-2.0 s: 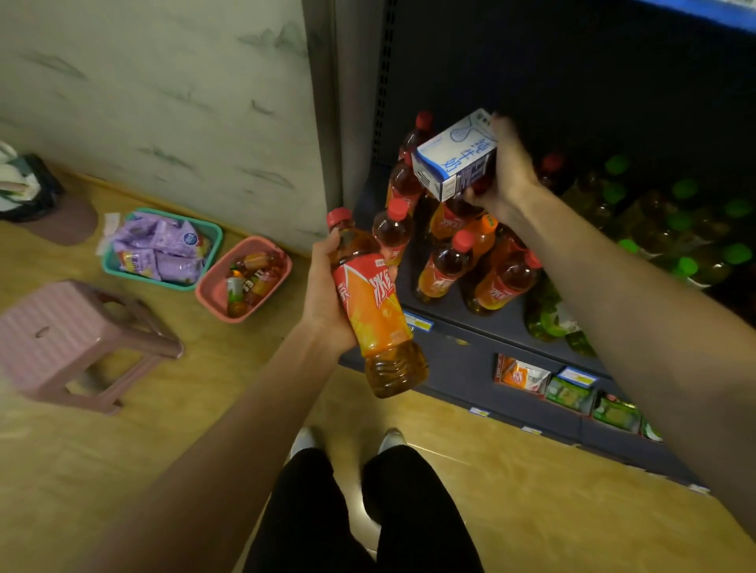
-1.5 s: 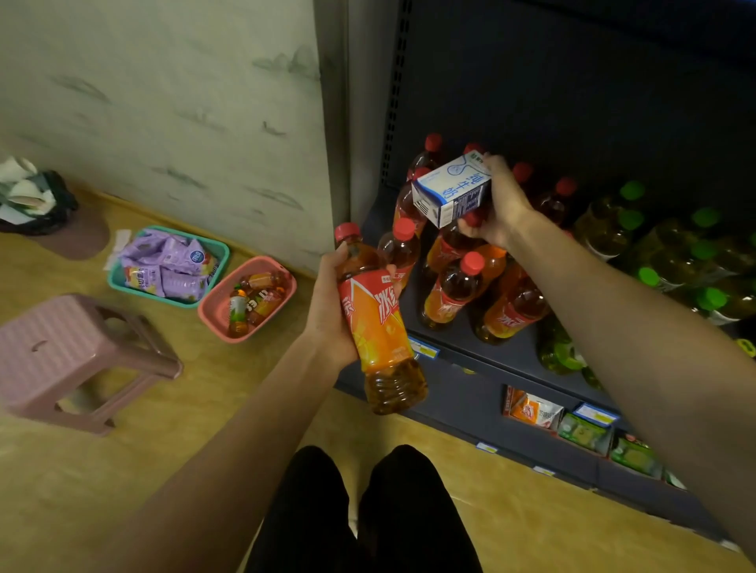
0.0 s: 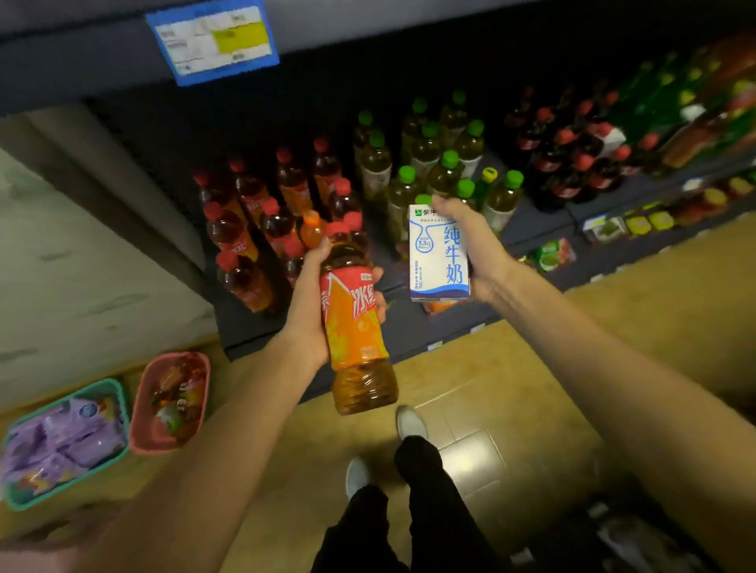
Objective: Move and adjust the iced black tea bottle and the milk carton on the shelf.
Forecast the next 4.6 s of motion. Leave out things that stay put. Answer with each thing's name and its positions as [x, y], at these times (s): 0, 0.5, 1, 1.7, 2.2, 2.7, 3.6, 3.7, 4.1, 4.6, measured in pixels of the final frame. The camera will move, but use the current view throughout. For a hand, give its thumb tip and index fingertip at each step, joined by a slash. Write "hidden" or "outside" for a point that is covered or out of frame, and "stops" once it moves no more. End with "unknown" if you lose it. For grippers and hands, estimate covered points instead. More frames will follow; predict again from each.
iced black tea bottle: [353, 321] [571, 337] [690, 308] outside outside outside outside outside outside outside
white and blue milk carton: [438, 253] [699, 326] outside outside outside outside outside outside outside outside
left hand: [339, 242]/[384, 274] [606, 258]/[621, 306] [729, 231]/[733, 275] outside outside outside outside outside outside outside
right hand: [430, 206]/[416, 229] [701, 268]/[658, 292] outside outside outside outside outside outside outside outside

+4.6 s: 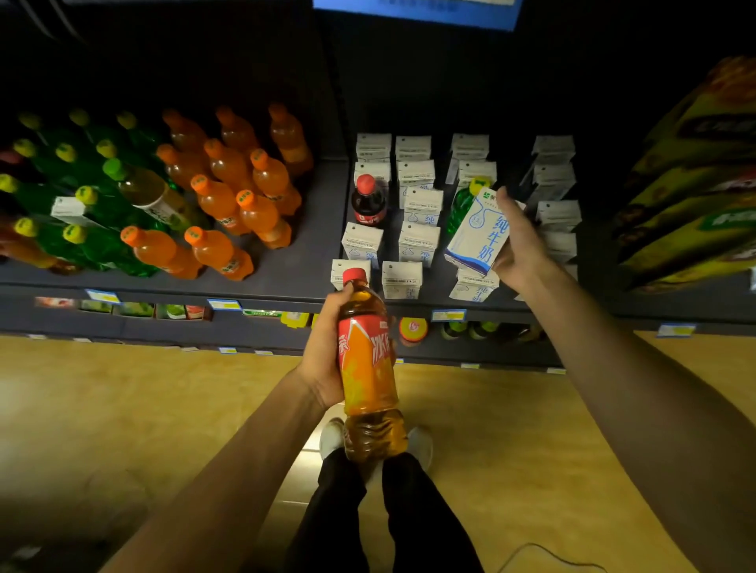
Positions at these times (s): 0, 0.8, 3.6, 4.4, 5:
iced black tea bottle: [367, 366] [386, 337] [341, 351] [222, 414] [67, 403]
white and blue milk carton: [480, 232] [515, 206] [475, 244] stops
orange soda bottle: [472, 240] [472, 240] [406, 337] [339, 367] [256, 324]
left hand: [358, 290]/[388, 313] [370, 256]/[419, 287] [315, 272]/[363, 277] [179, 344]/[247, 343] [32, 331]/[123, 347]
right hand: [490, 191]/[477, 208] [530, 152]/[512, 166] [486, 241]/[499, 211] [285, 312]/[307, 311] [174, 260]/[220, 271]

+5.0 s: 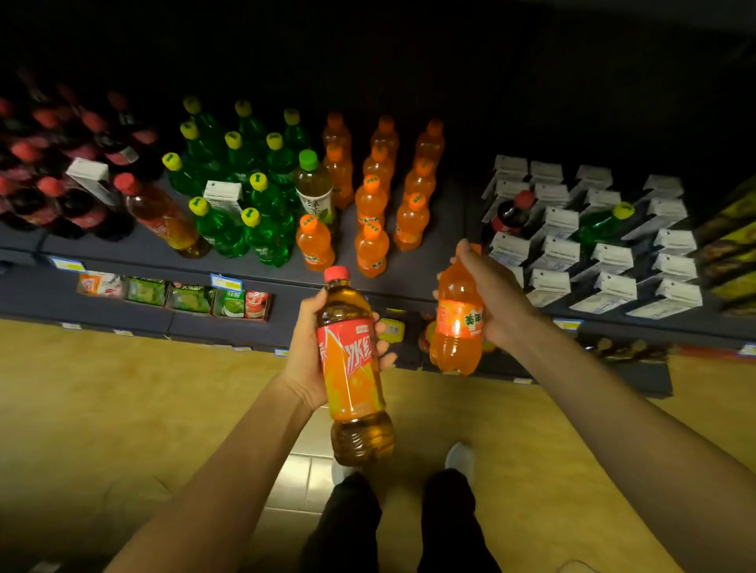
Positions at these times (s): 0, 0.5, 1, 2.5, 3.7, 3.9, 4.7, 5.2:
iced black tea bottle: [351, 367] [335, 362] [323, 357] [60, 353] outside outside outside outside
orange soda bottle: [458, 313] [424, 251] [409, 250] [313, 292] hidden hidden hidden hidden
left hand: [339, 295]/[384, 321] [319, 290]/[360, 316] [305, 288]/[346, 313] outside outside outside outside outside
right hand: [452, 244]/[444, 261] [416, 240]/[428, 232] [400, 241]/[419, 230] outside/[9, 308] outside outside outside outside

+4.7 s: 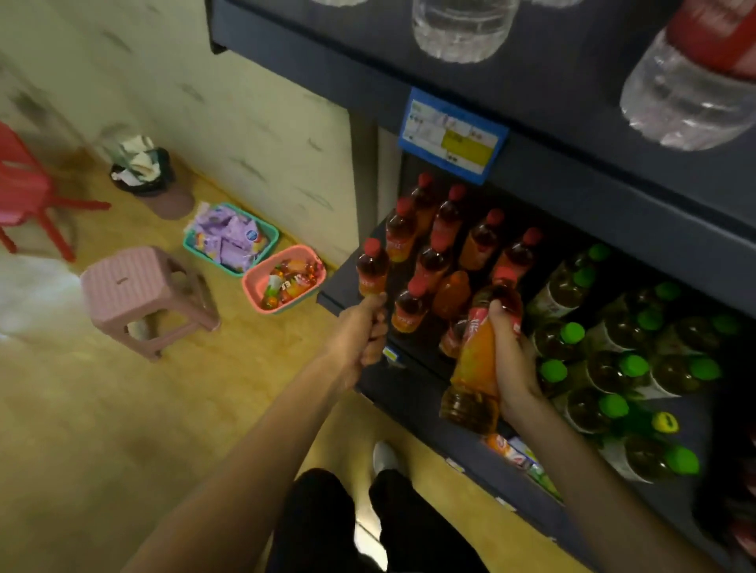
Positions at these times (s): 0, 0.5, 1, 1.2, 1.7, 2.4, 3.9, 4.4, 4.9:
iced black tea bottle: [481, 357] [492, 347] [500, 340] [504, 341] [518, 343] [485, 333] [471, 251] [459, 276] [456, 279]
orange soda bottle: [451, 294] [451, 294] [452, 298] [453, 298] [470, 278] [442, 273] hidden hidden [355, 321]
left hand: [383, 300]/[377, 319] [456, 269]/[455, 271] [456, 277]/[473, 271] [460, 279]/[475, 274] [470, 263]/[479, 257] [445, 232]/[448, 202] unknown
right hand: [495, 296]/[499, 316] [531, 308]/[503, 316] [547, 308]/[527, 319] [548, 309]/[528, 317] [563, 305]/[540, 310] [510, 280]/[523, 303] [447, 239]/[488, 222] [451, 275]/[471, 258] [450, 278]/[469, 264]

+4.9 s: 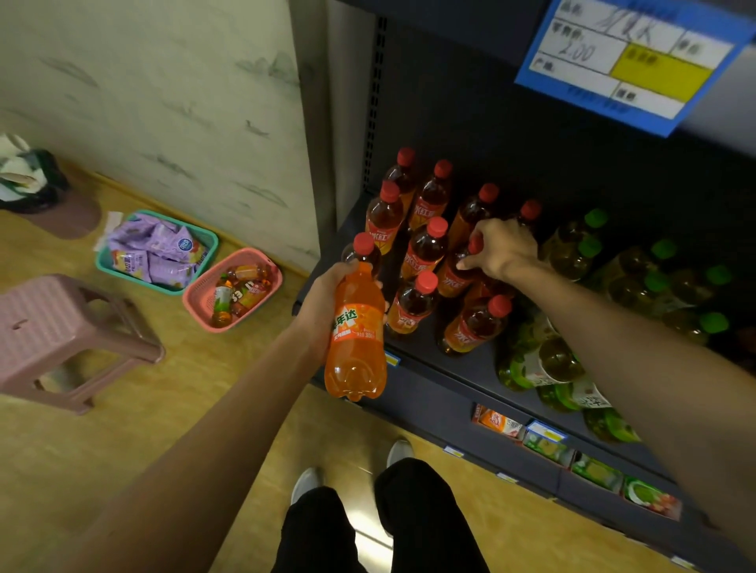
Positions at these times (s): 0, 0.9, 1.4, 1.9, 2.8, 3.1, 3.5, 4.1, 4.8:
orange soda bottle: [356, 333] [347, 341] [347, 340] [344, 369] [536, 497] outside outside outside outside
left hand: [362, 263]/[375, 272] [351, 275]/[364, 296] [357, 274]/[370, 289] [376, 299]/[380, 311] [589, 432]/[587, 481] [753, 552]/outside outside outside outside
right hand: [456, 267]/[474, 248] [464, 264]/[473, 239] [483, 262]/[492, 233] [503, 298]/[516, 281] [701, 501]/[705, 498] outside outside outside outside

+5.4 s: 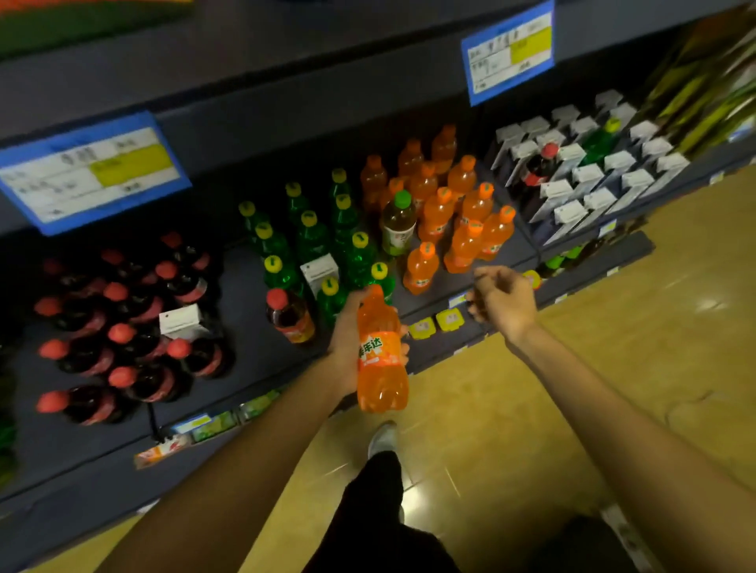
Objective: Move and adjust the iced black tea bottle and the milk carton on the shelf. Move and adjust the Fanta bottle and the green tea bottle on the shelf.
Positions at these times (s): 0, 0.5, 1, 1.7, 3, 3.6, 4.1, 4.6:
orange soda bottle: [356, 363] [401, 306] [413, 310] [376, 258] [407, 225] hidden hidden hidden
green tea bottle: [398, 225] [398, 225] [401, 223] [428, 173] [517, 233] [448, 233] [382, 266] [389, 272]
right hand: [482, 276]/[475, 276] [461, 211]/[458, 204] [399, 221]/[395, 194] [436, 145]/[440, 121] [531, 153]/[504, 170] [430, 129]/[410, 142] [347, 172]/[346, 179] [352, 185]/[357, 205]

